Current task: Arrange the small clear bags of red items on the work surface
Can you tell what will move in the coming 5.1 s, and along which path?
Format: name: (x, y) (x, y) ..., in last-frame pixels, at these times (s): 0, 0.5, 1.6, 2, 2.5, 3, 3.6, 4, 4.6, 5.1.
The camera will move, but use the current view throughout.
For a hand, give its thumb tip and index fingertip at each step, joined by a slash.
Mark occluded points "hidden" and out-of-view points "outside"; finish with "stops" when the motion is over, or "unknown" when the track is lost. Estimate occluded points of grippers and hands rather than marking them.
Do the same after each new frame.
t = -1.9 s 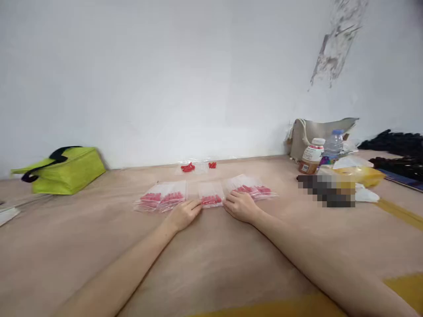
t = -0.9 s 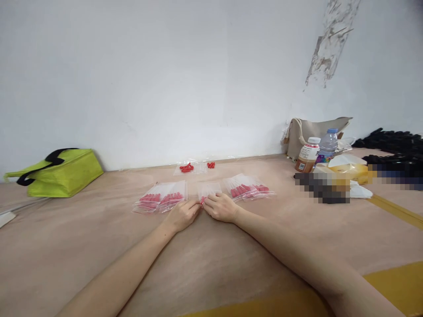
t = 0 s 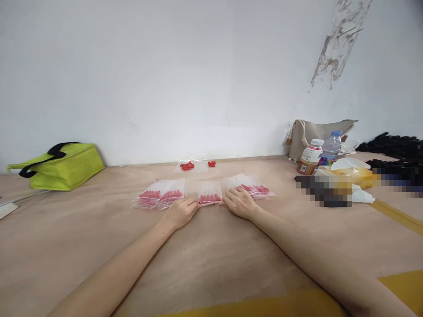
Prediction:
clear bag of red items: (210, 193) (206, 191) (196, 189) stops
clear bag of red items: (240, 184) (240, 184) (235, 184) (223, 190) (219, 192) (221, 193) (219, 192) (219, 193) stops
left hand: (198, 205)/(199, 207) (211, 204)/(217, 199) (232, 195)/(230, 197) (212, 197)/(214, 201) (213, 208)/(214, 201) (211, 203)/(211, 205) (211, 203)/(211, 205) (211, 203)/(209, 207) (211, 205)/(210, 208) (223, 204)/(223, 194)
right hand: (221, 201)/(227, 202) (252, 199)/(246, 191) (244, 197)/(245, 186) (242, 202)/(244, 190) (235, 197)/(234, 199) (236, 200)/(236, 202) (218, 202)/(219, 203) (219, 202)/(221, 204) (238, 197)/(240, 201) (235, 203)/(240, 205)

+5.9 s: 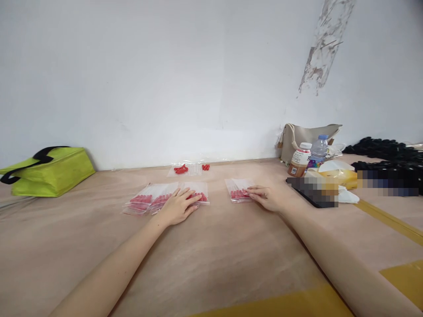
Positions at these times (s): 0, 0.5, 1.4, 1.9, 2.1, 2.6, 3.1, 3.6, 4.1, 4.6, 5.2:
clear bag of red items: (198, 193) (192, 191) (189, 190) (189, 190) (189, 190) (189, 190) (189, 190) (189, 190) (189, 190) hidden hidden
clear bag of red items: (242, 190) (226, 188) (217, 196) (217, 196) (217, 196) (215, 194) (215, 195) (217, 196) (216, 193) (204, 189) (201, 188)
clear bag of red items: hidden (238, 189) (238, 189) (238, 189) (238, 189) (238, 189) (238, 189) (238, 189) (238, 189) (237, 191) (228, 195)
left hand: (196, 207)/(202, 197) (191, 199)/(196, 195) (209, 209)/(209, 210) (208, 206)/(208, 208) (206, 206)/(208, 207) (222, 205)/(223, 205) (220, 206)/(219, 208) (204, 204)/(207, 206) (207, 197)/(213, 192) (205, 204)/(208, 198) (221, 206)/(220, 207)
right hand: (251, 195)/(245, 193) (232, 194)/(224, 191) (233, 202)/(233, 204) (233, 202)/(235, 206) (231, 202)/(234, 206) (226, 203)/(227, 205) (228, 203)/(227, 206) (234, 202)/(231, 204) (231, 209)/(230, 198) (240, 203)/(236, 193) (233, 212)/(228, 198)

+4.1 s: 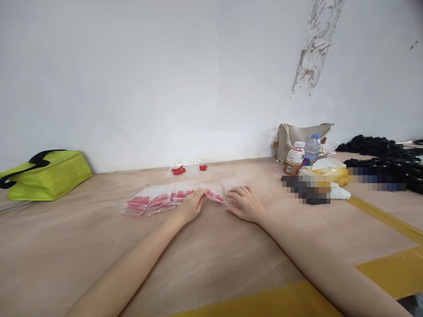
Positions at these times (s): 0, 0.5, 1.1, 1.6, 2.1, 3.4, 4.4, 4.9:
clear bag of red items: (212, 193) (201, 189) stops
clear bag of red items: (233, 188) (233, 190) (224, 194) (223, 194) (223, 192) (223, 191) (221, 191) (219, 192)
left hand: (205, 197)/(210, 192) (203, 204)/(206, 198) (218, 206)/(218, 207) (213, 204)/(217, 202) (214, 202)/(215, 202) (215, 202)/(215, 203) (216, 202)/(218, 202) (215, 202)/(218, 200)
right hand: (228, 208)/(227, 197) (237, 202)/(233, 193) (230, 211)/(226, 197) (237, 201)/(236, 203) (238, 198)/(236, 201) (223, 198)/(224, 202) (223, 200)/(223, 201) (231, 197)/(231, 200)

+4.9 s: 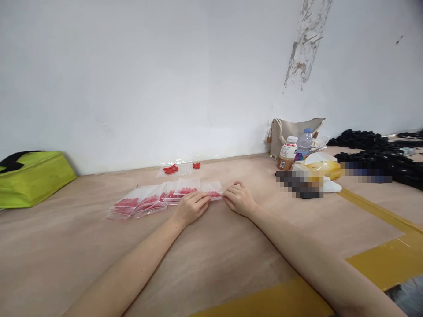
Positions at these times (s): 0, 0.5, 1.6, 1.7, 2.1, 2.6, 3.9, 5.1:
clear bag of red items: (170, 194) (170, 194) (170, 194) (170, 194) (170, 194) (170, 194) (167, 195) (196, 191)
clear bag of red items: (188, 187) (188, 187) (190, 187) (189, 188) (197, 190) (210, 187) (210, 187) (215, 185)
clear bag of red items: (211, 191) (211, 192) (222, 191) (223, 191) (223, 187) (232, 185) (231, 181) (244, 184)
left hand: (208, 201)/(211, 199) (209, 202)/(212, 202) (209, 206)/(210, 190) (201, 204)/(199, 185) (198, 203)/(199, 190) (227, 198)/(223, 182) (166, 205)/(174, 199) (202, 201)/(205, 192)
right hand: (224, 195)/(225, 198) (218, 200)/(217, 200) (234, 193)/(241, 194) (234, 197)/(239, 191) (217, 202)/(217, 189) (233, 187)/(232, 183) (240, 179)/(239, 183) (215, 195)/(212, 190)

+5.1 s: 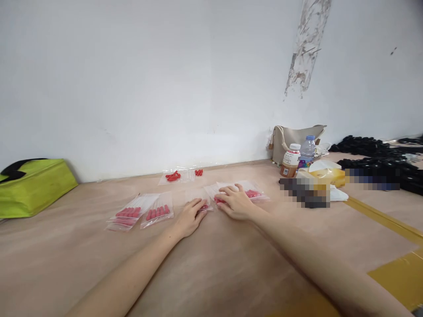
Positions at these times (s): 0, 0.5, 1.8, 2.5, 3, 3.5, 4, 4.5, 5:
clear bag of red items: (159, 210) (159, 210) (159, 210) (159, 210) (159, 210) (159, 210) (154, 212) (157, 208) (168, 209)
left hand: (206, 210)/(208, 200) (186, 219)/(191, 211) (188, 215)/(188, 216) (186, 214)/(187, 217) (187, 215)/(185, 218) (188, 214)/(186, 217) (166, 221)/(167, 211) (165, 215)/(166, 216) (178, 213)/(179, 216)
right hand: (219, 203)/(216, 198) (211, 217)/(209, 209) (218, 205)/(216, 211) (194, 213)/(197, 215) (203, 209)/(203, 209) (215, 202)/(217, 206) (214, 208)/(216, 208) (209, 202)/(210, 206) (216, 194)/(211, 193)

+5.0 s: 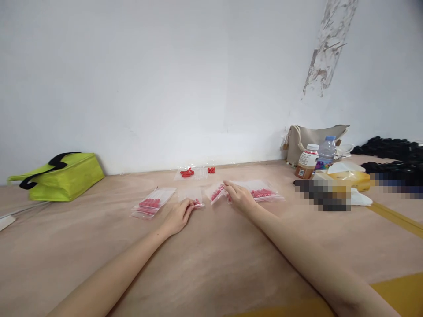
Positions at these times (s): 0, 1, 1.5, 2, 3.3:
clear bag of red items: (217, 191) (240, 189) stops
clear bag of red items: (192, 198) (210, 199) stops
left hand: (193, 206)/(194, 209) (201, 214)/(206, 211) (199, 211)/(202, 210) (200, 210)/(202, 210) (215, 207)/(217, 207)
right hand: (229, 190)/(224, 189) (223, 204)/(226, 209) (225, 204)/(227, 207) (227, 202)/(229, 207) (220, 205)/(221, 207)

